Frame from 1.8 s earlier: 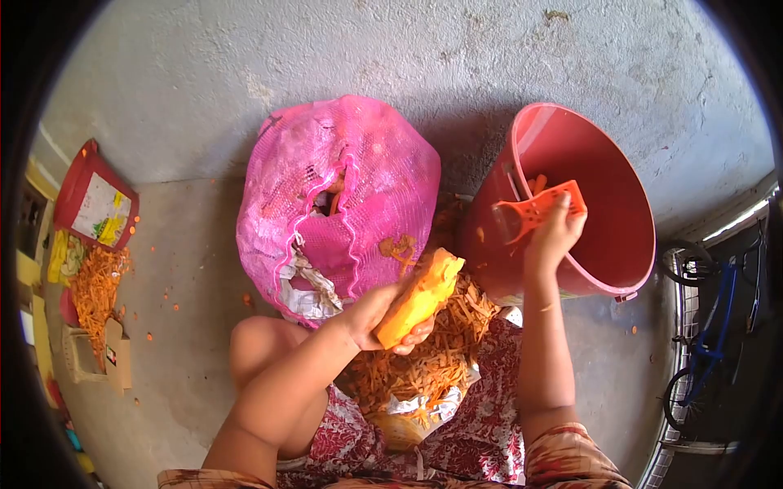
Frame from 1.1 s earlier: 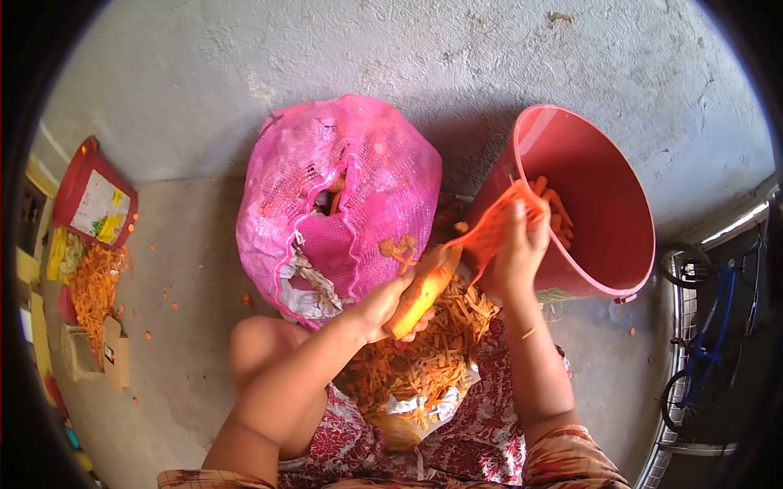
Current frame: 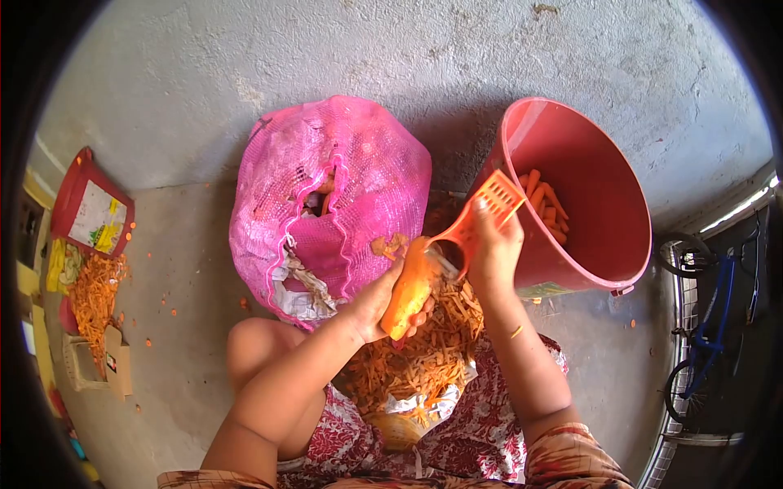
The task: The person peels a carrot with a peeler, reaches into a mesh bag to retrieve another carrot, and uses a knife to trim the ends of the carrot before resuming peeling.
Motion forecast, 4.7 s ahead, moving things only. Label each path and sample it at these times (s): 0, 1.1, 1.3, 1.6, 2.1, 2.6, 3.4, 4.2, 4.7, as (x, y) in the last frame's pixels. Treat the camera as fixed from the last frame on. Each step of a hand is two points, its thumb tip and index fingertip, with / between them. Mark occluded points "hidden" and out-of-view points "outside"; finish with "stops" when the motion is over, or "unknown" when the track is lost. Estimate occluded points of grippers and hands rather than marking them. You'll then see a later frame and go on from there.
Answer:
large carrot: (411, 289) (406, 288) (396, 273) (388, 259) (380, 252) (363, 240) (368, 248) (356, 269) (383, 276)
orange plastic peeler: (475, 224) (490, 218) (470, 224) (434, 336) hidden hidden hidden (433, 366) (433, 366)
red-handled knife: hidden hidden (401, 334) (401, 334) (401, 334) hidden hidden (436, 273) (443, 271)
left hand: (398, 254)/(432, 281) (388, 254)/(431, 281) (378, 243)/(416, 261) (373, 230)/(403, 239) (389, 264)/(396, 241) (373, 258)/(383, 232) (378, 255)/(386, 232) (375, 278)/(375, 252) (402, 284)/(404, 265)
right hand: (480, 201)/(477, 201) (505, 189)/(500, 187) (473, 204)/(470, 204) (420, 333)/(425, 331) (408, 342)/(412, 342) (401, 321)/(406, 327) (394, 331)/(400, 334) (434, 293)/(445, 295) (431, 289)/(443, 292)

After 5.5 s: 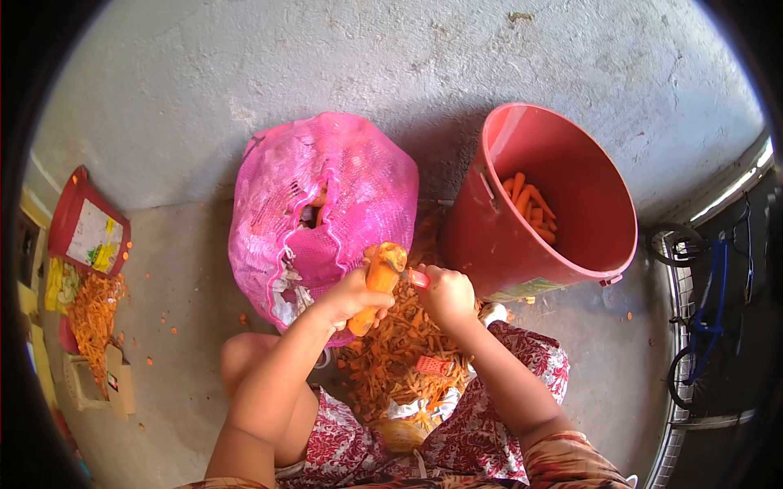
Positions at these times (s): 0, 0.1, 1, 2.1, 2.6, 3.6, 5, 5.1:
large carrot: (377, 289) (375, 288) (376, 289) (380, 292) (386, 286) (375, 297) (349, 264) (354, 274)
orange plastic peeler: (433, 366) (433, 366) (433, 366) (433, 366) (433, 366) (433, 366) (421, 314) (438, 282)
red-handled knife: (410, 275) (408, 276) (425, 260) (408, 278) (408, 280) (406, 303) (394, 303) (394, 303)
left hand: (393, 300)/(392, 289) (391, 302)/(390, 290) (393, 305)/(392, 284) (391, 314)/(386, 290) (385, 309)/(375, 277) (378, 271)/(395, 290) (319, 248)/(348, 243) (326, 257)/(356, 245)
right hand: (419, 274)/(425, 277) (417, 275)/(422, 276) (420, 271)/(425, 280) (417, 281)/(424, 289) (414, 283)/(421, 293) (412, 305)/(424, 295) (418, 311)/(420, 311) (438, 274)/(435, 273)

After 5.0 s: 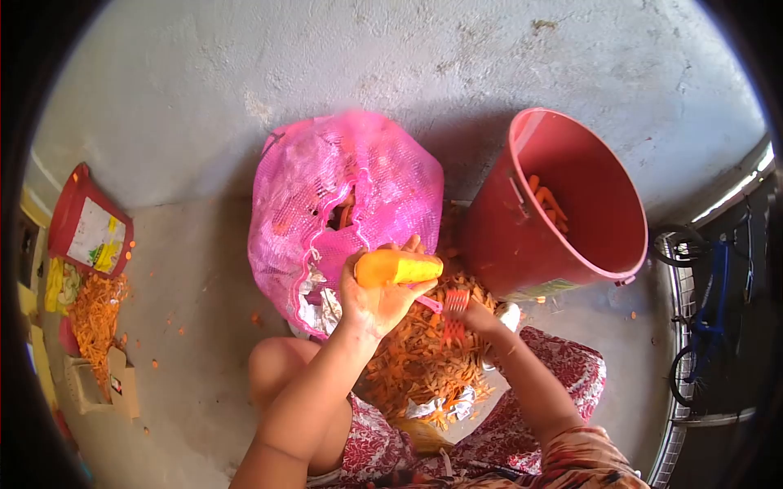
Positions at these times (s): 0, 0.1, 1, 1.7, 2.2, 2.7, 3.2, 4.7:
large carrot: (398, 268) (405, 279) (442, 284) (440, 289) (437, 292) (447, 277) (451, 286) (443, 288)
orange plastic peeler: (454, 315) (481, 284) (491, 222) (488, 232) (467, 245) (517, 208) (539, 202) (492, 230)
left hand: (364, 252)/(397, 247) (375, 262)/(406, 249) (436, 246)/(457, 248) (436, 252)/(459, 259) (433, 252)/(457, 266) (436, 255)/(457, 277) (439, 264)/(461, 290) (443, 260)/(467, 280)
right hand: (446, 311)/(447, 311) (473, 276)/(469, 275) (485, 200)/(478, 191) (485, 204)/(484, 197) (467, 224)/(471, 219) (530, 189)/(530, 188) (546, 187)/(544, 190) (498, 215)/(497, 208)

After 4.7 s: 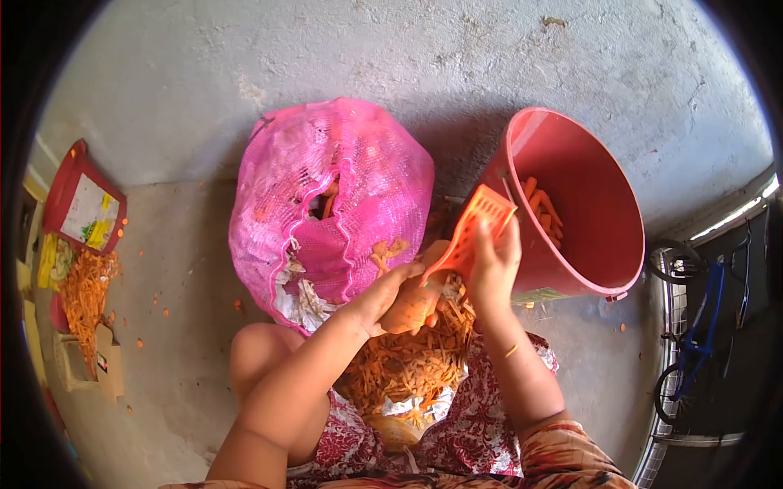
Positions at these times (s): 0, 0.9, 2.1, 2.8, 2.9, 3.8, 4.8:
large carrot: (417, 291) (414, 278) (410, 268) (422, 294) (419, 290) (411, 281) (410, 278)
orange plastic peeler: (469, 236) (443, 254) (478, 235) (497, 214) (458, 235) (477, 237) (429, 270)
left hand: (420, 262)/(444, 285) (407, 247)/(437, 260) (401, 236)/(430, 242) (416, 259)/(444, 281) (415, 254)/(442, 270) (402, 241)/(428, 263) (411, 237)/(434, 243)
right hand: (481, 218)/(482, 210) (454, 238)/(458, 222) (493, 214)/(494, 202) (520, 195)/(516, 192) (473, 213)/(473, 205) (493, 216)/(492, 207) (441, 253)/(443, 231)

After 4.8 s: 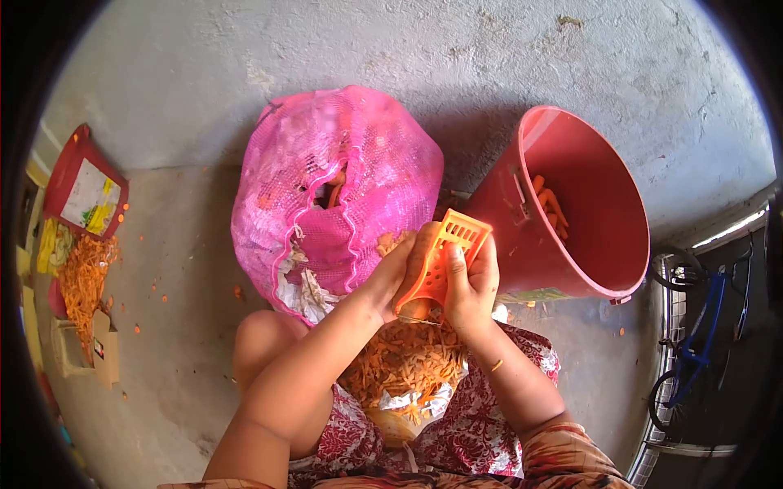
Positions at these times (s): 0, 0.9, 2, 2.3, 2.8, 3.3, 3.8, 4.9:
large carrot: (418, 271) (416, 281) (415, 282) (410, 295) (422, 280) (417, 281) (428, 284) (420, 290)
orange plastic peeler: (440, 264) (434, 261) (455, 237) (429, 262) (455, 244) (435, 259) (499, 218) (463, 250)
left hand: (421, 229)/(445, 236) (416, 228)/(442, 240) (416, 240)/(439, 254) (414, 239)/(441, 252) (417, 236)/(444, 251) (418, 233)/(441, 237) (417, 241)/(443, 263) (430, 246)/(452, 264)
right hand: (453, 247)/(456, 224) (447, 242)/(446, 229) (471, 213)/(473, 209) (439, 244)/(441, 228) (470, 220)/(473, 204) (447, 234)/(448, 222) (523, 198)/(521, 195) (474, 230)/(482, 224)

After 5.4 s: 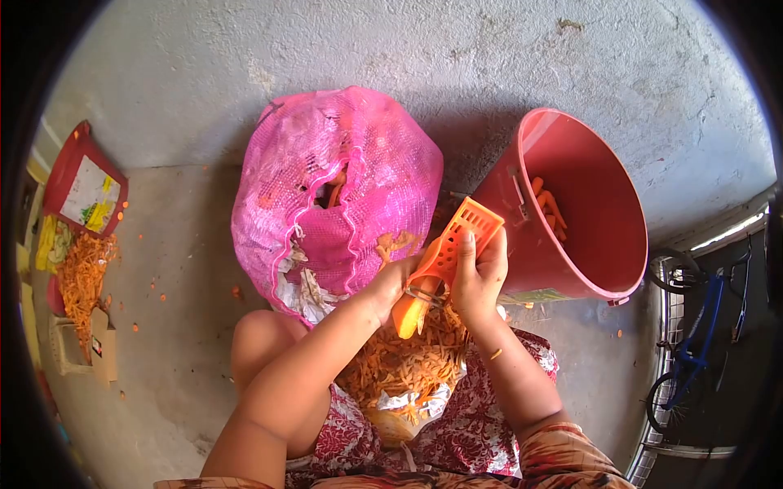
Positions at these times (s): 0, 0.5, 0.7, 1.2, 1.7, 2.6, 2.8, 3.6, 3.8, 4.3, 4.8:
large carrot: (416, 297) (418, 294) (424, 292) (424, 283) (441, 275) (438, 283) (441, 283) (438, 301) (438, 293) (435, 283) (439, 302)
orange plastic peeler: (454, 248) (474, 236) (481, 231) (504, 221) (467, 237) (457, 238) (459, 241) (469, 234) (456, 245) (470, 228) (473, 231)
left hand: (428, 248)/(445, 259) (426, 250)/(446, 267) (431, 250)/(452, 263) (449, 272)/(445, 256) (450, 297)/(452, 275) (446, 306)/(450, 282) (446, 304)/(452, 282) (440, 326)/(441, 309) (446, 315)/(451, 298) (446, 300)/(442, 285) (447, 318)/(442, 303)
right hand: (467, 231)/(473, 227) (490, 218)/(491, 214) (494, 214)/(498, 212) (530, 200)/(524, 196) (489, 207)/(481, 199) (479, 203)/(469, 193) (480, 206)/(466, 202) (486, 198)/(471, 191) (476, 206)/(461, 197) (493, 204)/(481, 211) (491, 198)/(479, 191)

